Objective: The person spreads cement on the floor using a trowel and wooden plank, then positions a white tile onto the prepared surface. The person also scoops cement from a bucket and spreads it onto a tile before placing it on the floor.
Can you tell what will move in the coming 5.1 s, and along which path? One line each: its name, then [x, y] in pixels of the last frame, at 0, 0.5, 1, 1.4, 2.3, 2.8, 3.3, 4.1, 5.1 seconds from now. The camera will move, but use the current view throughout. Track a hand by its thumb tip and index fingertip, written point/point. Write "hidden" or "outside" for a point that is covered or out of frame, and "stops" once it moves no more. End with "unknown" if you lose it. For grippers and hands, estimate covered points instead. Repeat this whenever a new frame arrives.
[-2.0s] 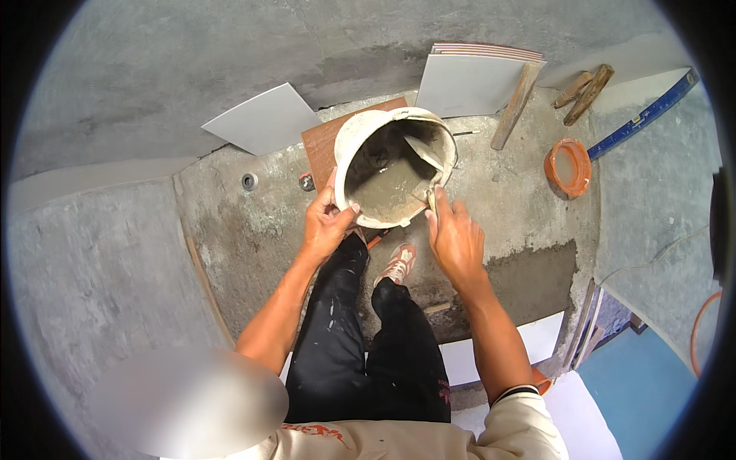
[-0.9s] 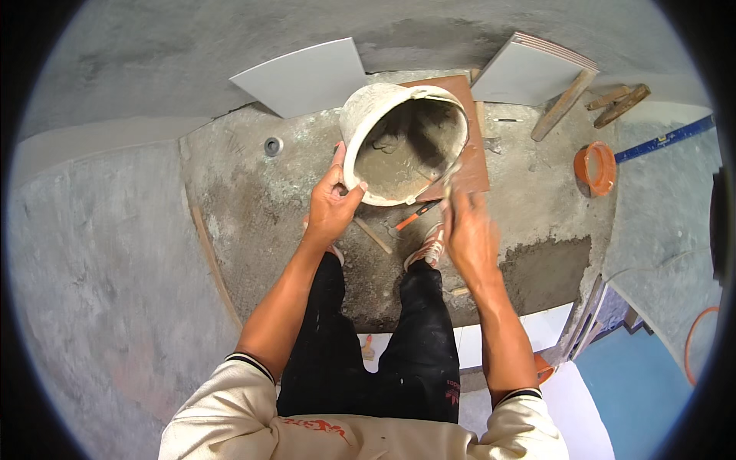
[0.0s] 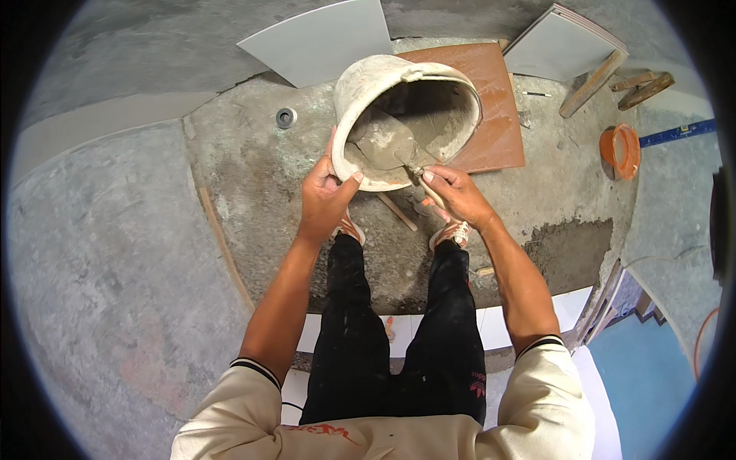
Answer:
white cement bucket: [406, 124] [357, 142] [350, 156] [364, 154] [328, 185] [325, 191] [340, 180] [357, 125] [379, 100]
wooden-handled trowel: [397, 153] [471, 134] [483, 116] [490, 105] [410, 137] [422, 114] [500, 81] [382, 145] [414, 119]
left hand: [359, 174]/[356, 163] [342, 180]/[336, 174] [336, 191]/[331, 184] [346, 190]/[341, 181] [319, 221]/[313, 213] [316, 226]/[311, 218] [323, 216]/[319, 211] [332, 168]/[324, 157] [350, 153]/[339, 160]
right hand: [427, 176]/[418, 180] [474, 173]/[477, 166] [483, 154]/[491, 143] [500, 128]/[500, 124] [434, 154]/[438, 154] [440, 137]/[446, 127] [510, 104]/[517, 102] [424, 177]/[412, 152] [425, 147]/[438, 146]

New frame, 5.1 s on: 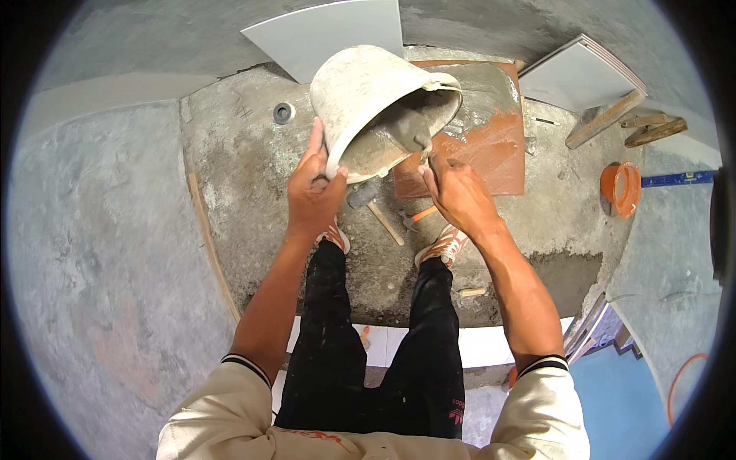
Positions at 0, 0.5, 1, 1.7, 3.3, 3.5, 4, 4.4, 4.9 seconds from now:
white cement bucket: [382, 113] [382, 121] [322, 179] [319, 192] [314, 165] stops
wooden-handled trowel: [416, 136] [402, 156] [510, 148] [503, 179] [440, 106] [431, 88] [481, 86] [522, 95] [528, 134]
left hand: [342, 166]/[330, 173] [351, 165]/[344, 160] [301, 215]/[294, 213] [294, 230]/[290, 224] [414, 194]/[410, 186] [416, 195]/[411, 194] [413, 194]/[408, 192] stops
right hand: [425, 168]/[439, 167] [429, 195]/[421, 195] [498, 184]/[508, 177] [508, 209]/[503, 215] [459, 136]/[460, 123] [452, 101]/[457, 89] [498, 107]/[505, 101] [536, 115]/[541, 114] [544, 159]/[540, 161]

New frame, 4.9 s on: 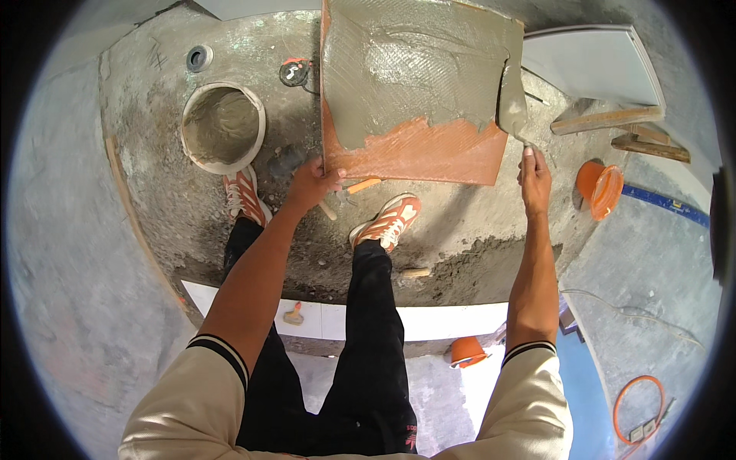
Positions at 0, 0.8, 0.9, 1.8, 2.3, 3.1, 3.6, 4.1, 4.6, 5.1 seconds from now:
white cement bucket: [223, 128] [223, 128] [223, 128] [223, 128] [223, 128] [223, 125] [177, 141] [75, 157] [43, 157] [90, 135]
wooden-handled trowel: [514, 112] [354, 115] [354, 130] [467, 167] [415, 169] [311, 193] [177, 166] [129, 107] [116, 121] [72, 223]
left hand: [344, 173]/[337, 164] [345, 165]/[338, 155] [342, 169]/[335, 158] [321, 161]/[328, 162] [320, 161]/[328, 161] [195, 133]/[193, 128] [178, 194]/[180, 168] [112, 226]/[103, 189] [105, 234]/[82, 191] [132, 227]/[117, 191]
right hand: [530, 149]/[522, 148] [388, 141]/[398, 131] [386, 164]/[393, 151] [466, 206]/[473, 198] [423, 214]/[432, 200] [316, 256]/[331, 236] [212, 211]/[204, 180] [190, 176]/[177, 130] [146, 226]/[173, 203] [91, 271]/[117, 277]

